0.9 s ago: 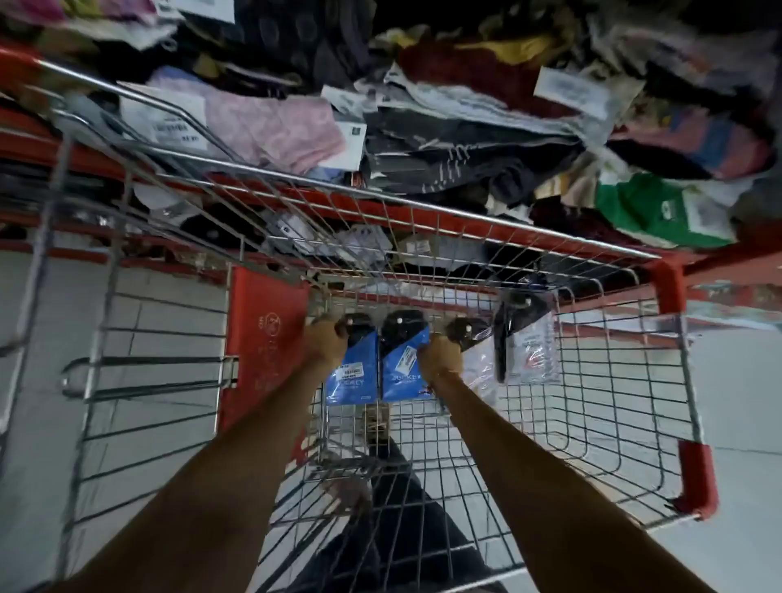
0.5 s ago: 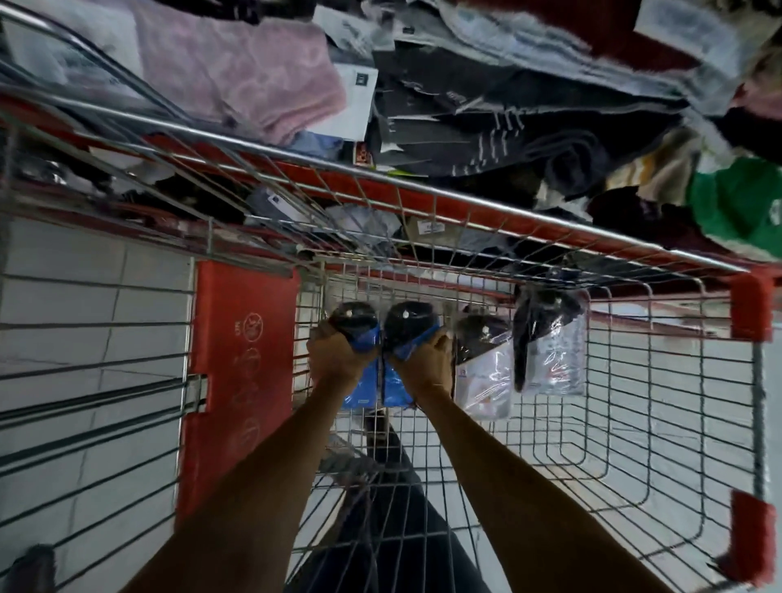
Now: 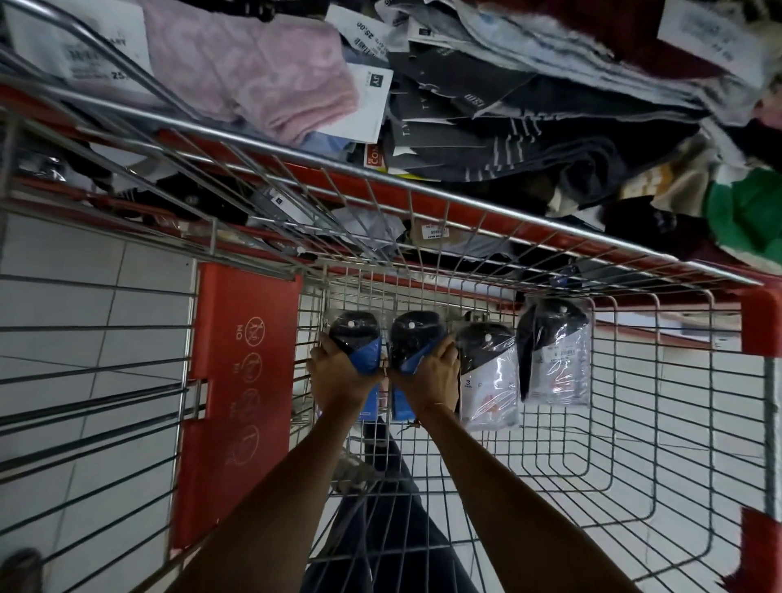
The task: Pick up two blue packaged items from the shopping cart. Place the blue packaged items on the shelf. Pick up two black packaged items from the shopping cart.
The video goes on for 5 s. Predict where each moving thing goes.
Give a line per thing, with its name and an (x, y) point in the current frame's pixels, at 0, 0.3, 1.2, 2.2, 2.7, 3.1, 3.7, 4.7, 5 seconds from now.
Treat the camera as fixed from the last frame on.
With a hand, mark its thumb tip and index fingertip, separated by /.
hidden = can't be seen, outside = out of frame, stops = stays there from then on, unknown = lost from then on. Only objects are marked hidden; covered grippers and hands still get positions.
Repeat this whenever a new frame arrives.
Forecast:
black and grey sock pack: (489, 374) (489, 374) (489, 374) (489, 374) (489, 374) (489, 374) (489, 374) (494, 384) (538, 366)
black and grey sock pack with price tag: (555, 352) (555, 352) (555, 352) (555, 352) (555, 352) (555, 352) (555, 352) (566, 357) (645, 373)
left hand: (397, 370)/(328, 340) (389, 382)/(337, 358) unknown

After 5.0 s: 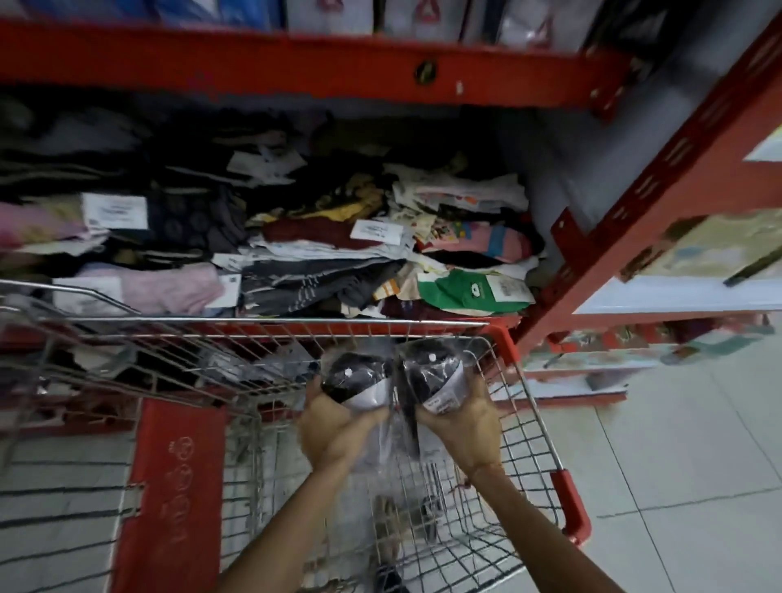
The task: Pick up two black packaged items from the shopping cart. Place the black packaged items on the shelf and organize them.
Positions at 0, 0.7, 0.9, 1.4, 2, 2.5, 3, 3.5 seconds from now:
black and grey sock pack: (363, 403) (323, 70) outside outside outside outside outside outside
black and grey sock pack with price tag: (436, 391) (503, 67) outside outside outside outside outside outside
left hand: (391, 403)/(336, 382) (393, 57)/outside outside outside outside outside outside outside
right hand: (403, 405)/(466, 365) (461, 76)/(597, 14) outside outside outside outside outside outside

